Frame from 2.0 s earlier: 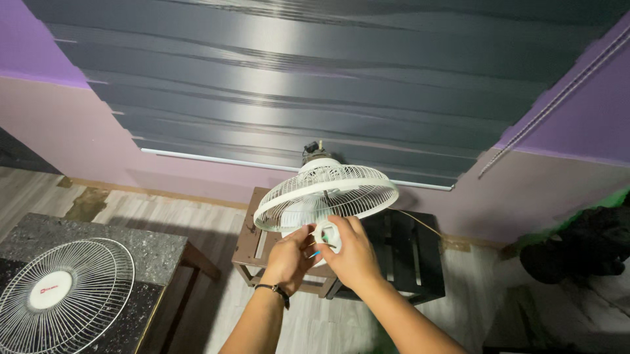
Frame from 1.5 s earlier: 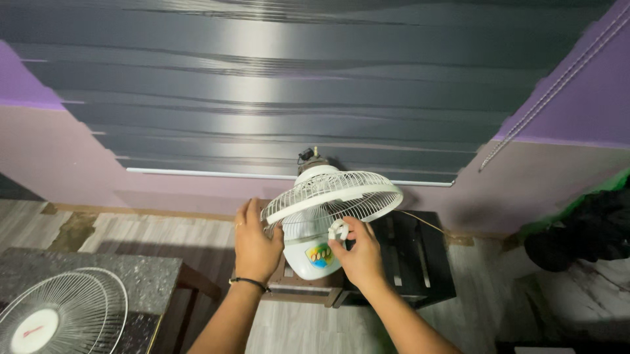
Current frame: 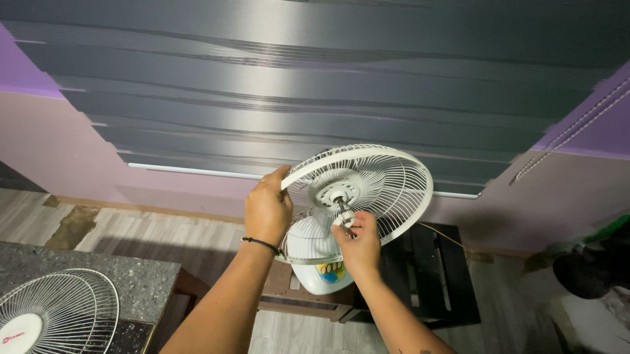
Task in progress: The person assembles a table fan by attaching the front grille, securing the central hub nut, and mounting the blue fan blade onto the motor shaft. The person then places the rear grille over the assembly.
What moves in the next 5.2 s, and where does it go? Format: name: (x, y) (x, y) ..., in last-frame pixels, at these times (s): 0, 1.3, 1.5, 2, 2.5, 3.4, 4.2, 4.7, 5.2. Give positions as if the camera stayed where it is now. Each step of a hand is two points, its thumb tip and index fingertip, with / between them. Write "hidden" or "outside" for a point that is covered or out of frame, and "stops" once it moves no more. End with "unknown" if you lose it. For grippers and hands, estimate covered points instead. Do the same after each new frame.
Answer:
white plastic ring nut: (345, 219) (338, 196) stops
right hand: (333, 228)/(355, 214) (330, 196)/(351, 199) (336, 192)/(342, 201) (353, 194)/(339, 209) (325, 202)/(354, 196) (344, 188)/(356, 198) (333, 194)/(353, 197) (343, 189)/(346, 197) (326, 202)/(348, 190)

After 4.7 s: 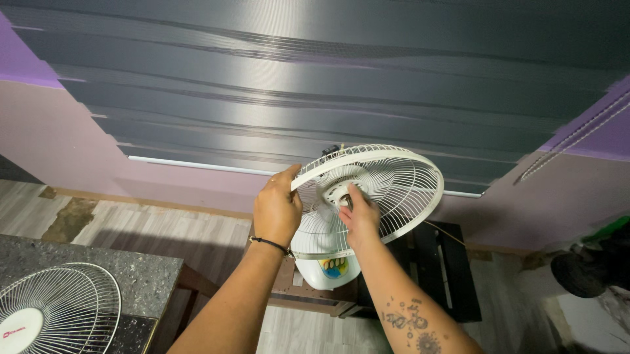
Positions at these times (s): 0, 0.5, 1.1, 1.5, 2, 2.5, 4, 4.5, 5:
right hand: (351, 187)/(352, 194) (333, 200)/(356, 188) (350, 188)/(350, 195) (334, 197)/(363, 182) (335, 202)/(359, 190) (343, 192)/(355, 196) (350, 190)/(348, 199) (338, 194)/(367, 185) (333, 201)/(359, 189)

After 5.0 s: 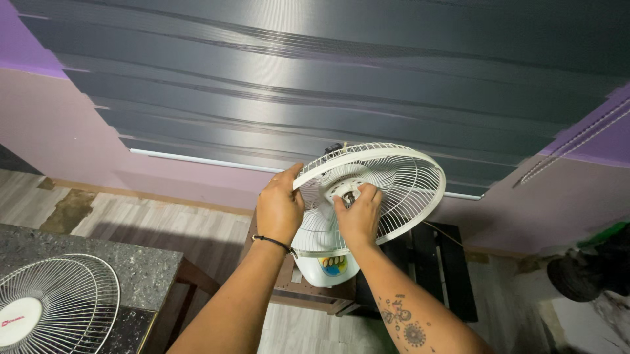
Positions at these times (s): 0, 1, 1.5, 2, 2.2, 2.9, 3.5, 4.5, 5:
white rear fan grille with thick rim: (362, 197) (367, 200) (366, 199) (368, 196) (366, 194) (365, 194) (383, 190) (371, 196) (367, 196)
left hand: (293, 187)/(298, 164) (293, 188)/(298, 168) (293, 188)/(298, 168) (289, 195)/(290, 173) (286, 205)/(282, 181) (283, 208)/(280, 190) (344, 176)/(339, 149) (319, 175)/(314, 164) (285, 201)/(283, 190)
right hand: (335, 199)/(362, 188) (359, 188)/(349, 201) (339, 201)/(361, 189) (345, 193)/(362, 195) (352, 190)/(354, 195) (343, 194)/(367, 187) (346, 187)/(358, 193) (362, 190)/(343, 197) (361, 191)/(343, 200)

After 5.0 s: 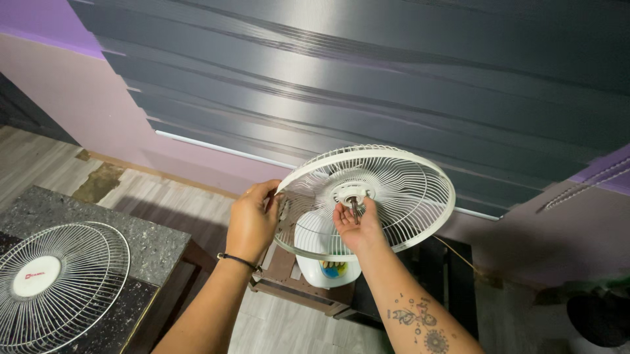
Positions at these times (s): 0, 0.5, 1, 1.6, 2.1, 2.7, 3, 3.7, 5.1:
left hand: (279, 196)/(279, 185) (301, 188)/(291, 163) (293, 186)/(292, 174) (293, 185)/(292, 174) (277, 208)/(272, 192) (283, 196)/(281, 186) (305, 185)/(304, 174) (351, 166)/(354, 155) (280, 200)/(288, 177)
right hand: (366, 196)/(346, 203) (335, 201)/(365, 191) (344, 196)/(367, 196) (363, 191)/(352, 200) (346, 193)/(367, 195) (339, 199)/(365, 198) (340, 196)/(365, 200) (338, 193)/(362, 194) (344, 193)/(363, 199)

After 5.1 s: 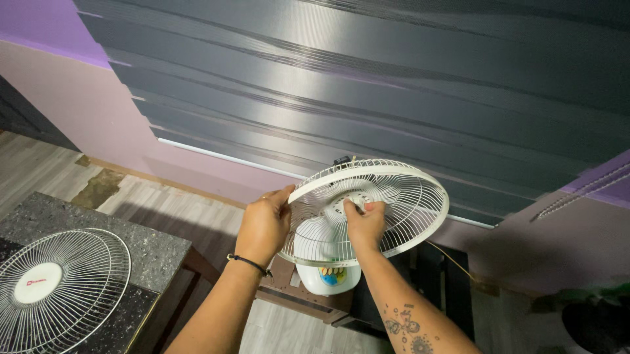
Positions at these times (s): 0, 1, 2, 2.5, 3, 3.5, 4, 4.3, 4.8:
left hand: (287, 208)/(294, 185) (281, 203)/(290, 182) (283, 204)/(294, 183) (282, 206)/(291, 185) (286, 208)/(284, 186) (284, 235)/(260, 207) (291, 272)/(266, 234) (293, 272)/(262, 234) (225, 288)/(193, 256)
right hand: (346, 201)/(364, 207) (364, 201)/(346, 209) (338, 203)/(366, 200) (341, 204)/(366, 203) (347, 214)/(368, 204) (360, 236)/(375, 219) (379, 263)/(391, 238) (382, 264)/(394, 240) (331, 261)/(338, 231)

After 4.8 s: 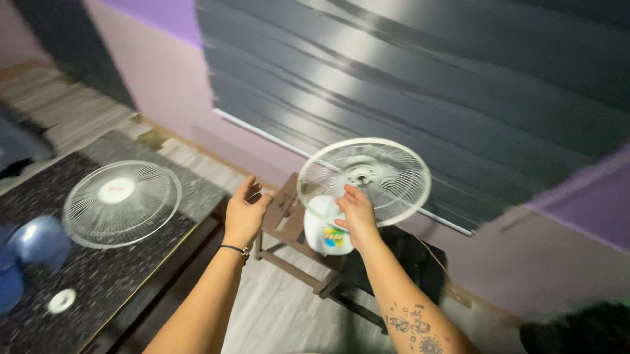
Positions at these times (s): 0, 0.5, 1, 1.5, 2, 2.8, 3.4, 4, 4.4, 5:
blue three-wing fan blade: (15, 256) (15, 256) (15, 256) (15, 256) (15, 256) (15, 256) (15, 256) (19, 253) (13, 252) outside
left hand: (273, 193)/(253, 175) (151, 211)/(127, 200) (5, 257)/outside outside outside outside outside outside outside outside
right hand: (338, 201)/(345, 188) (233, 192)/(239, 178) (119, 212)/(129, 197) (39, 244)/(47, 231) (15, 237)/(18, 230) (26, 212)/(32, 208) (53, 209)/(63, 198) (66, 215)/(70, 212) (65, 210)/(66, 213) (42, 189)/(44, 192)

